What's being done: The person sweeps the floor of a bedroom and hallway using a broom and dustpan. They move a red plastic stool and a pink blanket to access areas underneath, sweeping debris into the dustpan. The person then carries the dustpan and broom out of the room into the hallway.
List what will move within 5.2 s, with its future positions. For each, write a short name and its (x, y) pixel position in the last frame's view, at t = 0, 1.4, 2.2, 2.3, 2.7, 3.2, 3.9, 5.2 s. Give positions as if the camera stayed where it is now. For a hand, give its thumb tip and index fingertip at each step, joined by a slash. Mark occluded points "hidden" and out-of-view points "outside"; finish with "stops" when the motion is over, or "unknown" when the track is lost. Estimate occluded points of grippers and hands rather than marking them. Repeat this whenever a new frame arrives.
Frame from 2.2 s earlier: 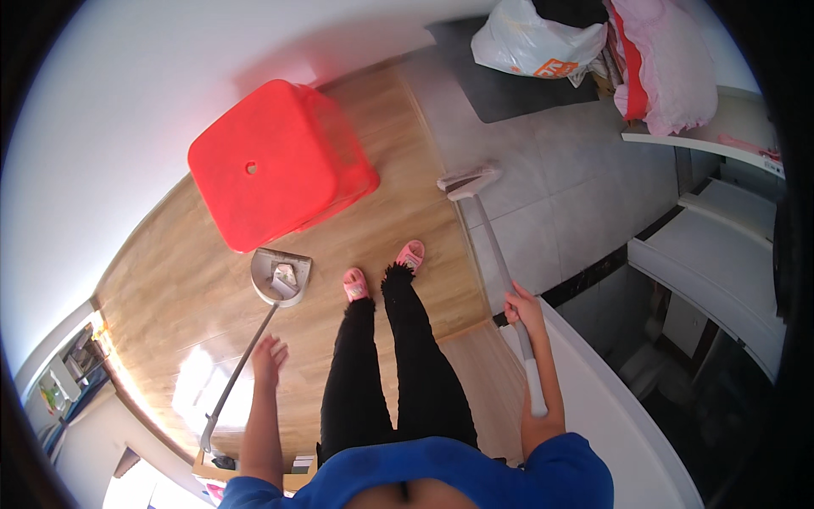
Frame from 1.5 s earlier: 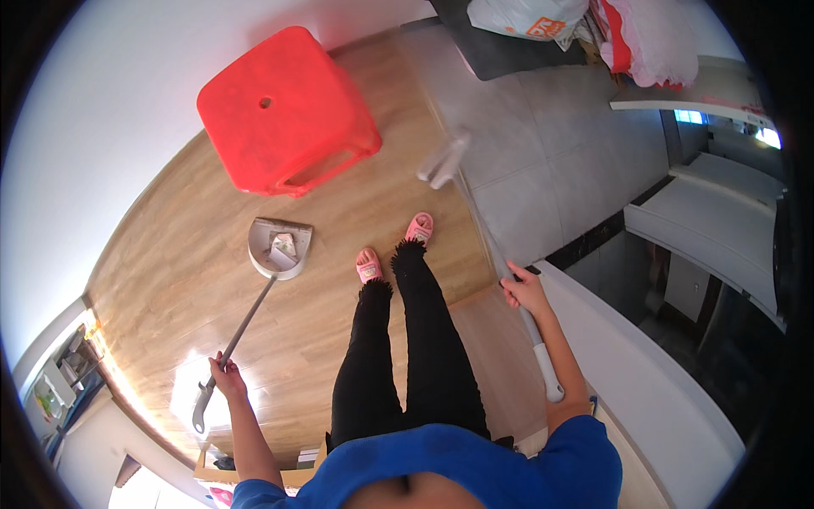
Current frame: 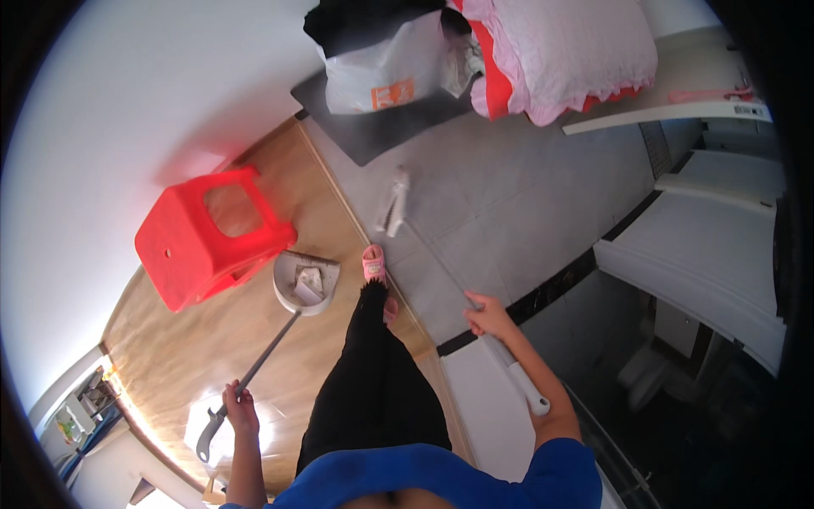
grey and white broom: (439, 261) (411, 210) (406, 327) (395, 337) (374, 348) (438, 313) (481, 348) (419, 365)
long-handled grey dustpan: (304, 290) (416, 325) (444, 337) (438, 339) (440, 346) (484, 345) (523, 340) (504, 359)
left hand: (225, 385)/(233, 384) (489, 402)/(490, 396) (538, 363)/(536, 357) (537, 362)/(536, 357) (545, 360)/(542, 355) (573, 356)/(570, 351) (604, 350)/(601, 345) (602, 379)/(600, 374)
right hand: (464, 310)/(463, 289) (471, 211)/(449, 195) (431, 304)/(414, 306) (424, 310)/(406, 312) (397, 316)/(381, 327) (474, 285)/(446, 283) (495, 333)/(479, 328) (432, 355)/(415, 345)

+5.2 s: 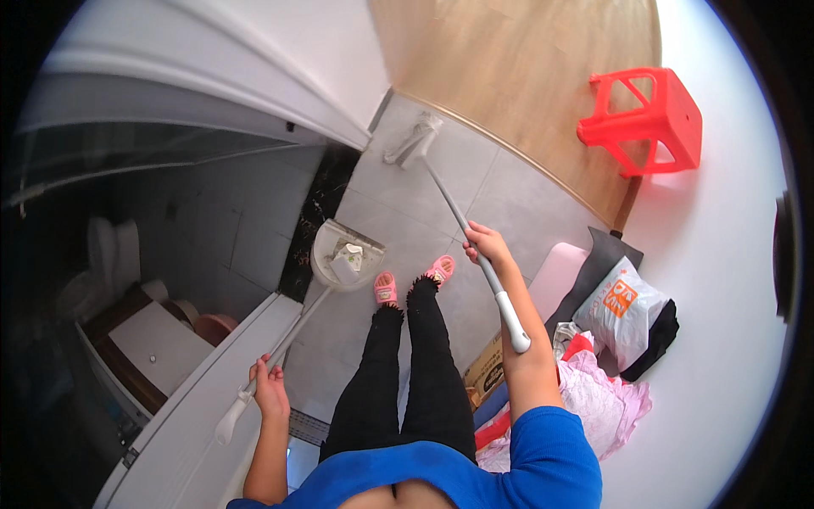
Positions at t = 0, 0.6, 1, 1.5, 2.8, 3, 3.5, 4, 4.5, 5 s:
grey and white broom: (454, 209) (495, 235) (458, 212) (498, 232) (469, 347) (471, 272) (446, 360) (486, 403) (475, 386) (439, 391)
long-handled grey dustpan: (343, 262) (392, 220) (385, 223) (400, 212) (416, 218) (405, 228) (414, 249) (446, 263) stops
left hand: (259, 360)/(263, 360) (283, 281)/(291, 282) (272, 250)/(277, 254) (293, 198)/(296, 205) (321, 159)/(320, 170) (314, 170)/(313, 180) (349, 193)/(348, 200) (442, 238)/(434, 240) (456, 246)/(446, 245) (464, 243)/(452, 243)
right hand: (467, 230)/(468, 221) (502, 286)/(502, 270) (458, 242)/(460, 233) (488, 257)/(491, 254) (447, 373)/(453, 366) (457, 294)/(462, 285) (427, 381)/(434, 372) (459, 418)/(468, 414) (449, 404)/(458, 402) (410, 418)/(420, 414)

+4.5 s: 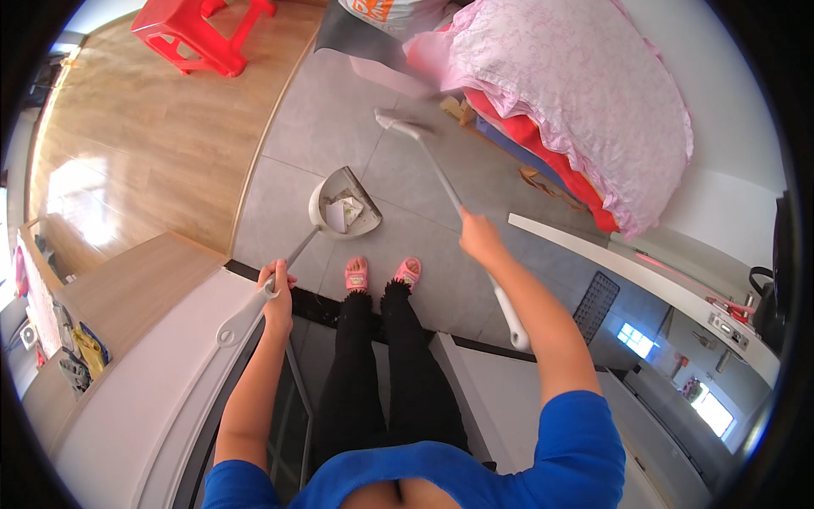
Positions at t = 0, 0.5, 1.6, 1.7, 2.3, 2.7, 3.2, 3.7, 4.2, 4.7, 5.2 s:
grey and white broom: (450, 193) (453, 232) (414, 246) (416, 249) (497, 323) (541, 350) (552, 371) (571, 385) (603, 318) (612, 285) (628, 254)
white door with metal handle: (655, 282) (655, 282) (655, 282) (655, 282) (655, 282) (713, 303) (688, 364) (684, 379) (683, 334) stops
left hand: (282, 261)/(286, 264) (276, 259)/(282, 261) (267, 263)/(258, 259) (268, 265)/(256, 259) (588, 307)/(603, 266) (709, 333)/(725, 294) (676, 379)/(706, 339) (646, 366)/(651, 358) (643, 270)/(644, 268) (636, 227)/(634, 215) (636, 225)/(632, 209)
right hand: (465, 227)/(468, 212) (476, 268)/(476, 253) (433, 286)/(433, 265) (435, 292)/(436, 271) (488, 343)/(488, 346) (530, 370)/(528, 376) (545, 381)/(543, 388) (578, 357)/(576, 361) (601, 338)/(593, 333) (611, 312)/(602, 307) (627, 266)/(622, 262)

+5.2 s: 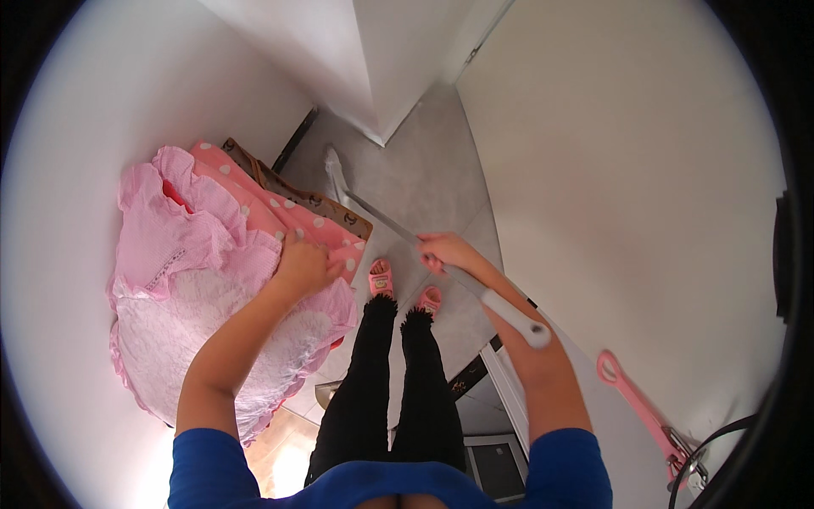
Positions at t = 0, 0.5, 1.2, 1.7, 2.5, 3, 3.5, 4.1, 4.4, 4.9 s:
grey and white broom: (404, 234) (410, 268) (365, 228) (416, 260) (375, 216) (364, 265) (405, 267) (424, 281) (417, 290) (318, 160)
left hand: (340, 264)/(320, 256) (342, 264)/(322, 256) (339, 267)/(325, 251) (338, 268)/(324, 254) (338, 270)/(325, 254) (339, 268)/(325, 254) (369, 328)/(370, 309) (318, 408)/(315, 395) (313, 421)/(306, 407) (296, 434)/(285, 417)
right hand: (422, 246)/(415, 249) (434, 297)/(430, 286) (373, 254)/(373, 241) (430, 304)/(430, 294) (383, 239)/(383, 233) (360, 267)/(359, 258) (418, 288)/(417, 270) (484, 384)/(488, 349) (471, 363)/(473, 318) (307, 158)/(317, 153)

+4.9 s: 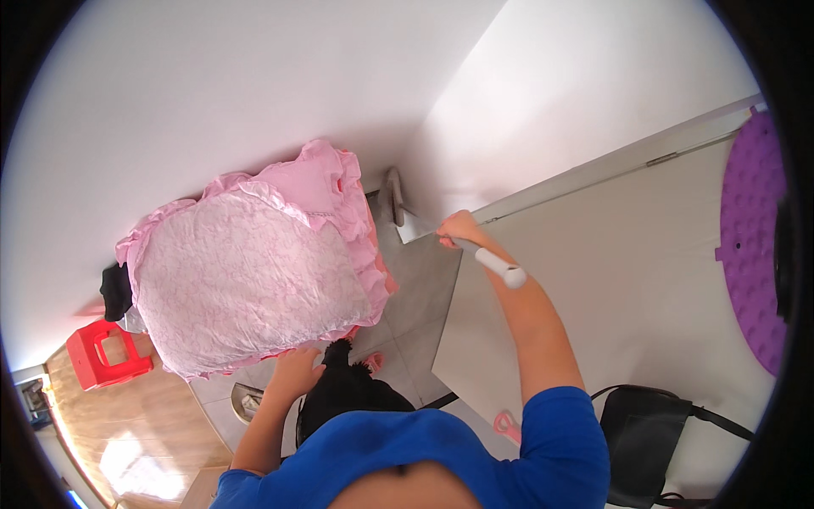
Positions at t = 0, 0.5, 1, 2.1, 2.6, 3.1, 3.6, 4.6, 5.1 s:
grey and white broom: (441, 233) (483, 287) (443, 310) (421, 329) (450, 309) (463, 283) (428, 353) (396, 357) (404, 401)
left hand: (322, 369)/(317, 354) (334, 368)/(328, 353) (331, 369)/(326, 351) (347, 375)/(351, 362) (347, 361)/(348, 351) (339, 357)/(341, 346) (350, 355)/(354, 345) (350, 375)/(355, 367) (339, 433)/(344, 424)
right hand: (439, 229)/(441, 230) (507, 323)/(505, 309) (450, 336)/(454, 322) (416, 352)/(419, 345) (449, 325)/(450, 319) (462, 291)/(462, 287) (421, 378)/(425, 372) (395, 370)/(397, 364) (401, 422)/(405, 414)

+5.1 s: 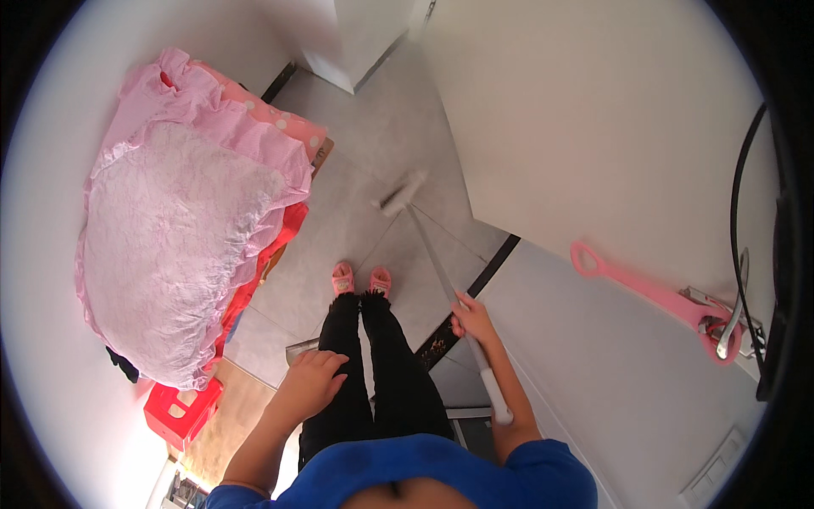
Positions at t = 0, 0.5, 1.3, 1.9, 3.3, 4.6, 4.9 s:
grey and white broom: (441, 274) (443, 286) (446, 374) (457, 388) (446, 355) (322, 388) (374, 364)
long-handled grey dustpan: (300, 352) (300, 352) (300, 352) (300, 352) (300, 352) (315, 398) (329, 413)
white door with metal handle: (604, 140) (604, 140) (559, 140) (547, 112) (327, 134) stops
left hand: (343, 378)/(345, 360) (326, 383)/(331, 366) (713, 313)/(736, 296) (596, 389)/(673, 387) (290, 428)/(293, 419) (321, 482)/(323, 480) (319, 502)/(324, 502)
right hand: (451, 305)/(453, 289) (449, 312)/(449, 304) (438, 399)/(437, 397) (450, 406)/(449, 409) (449, 376)/(452, 357) (335, 397)/(331, 383) (393, 377)/(389, 360)

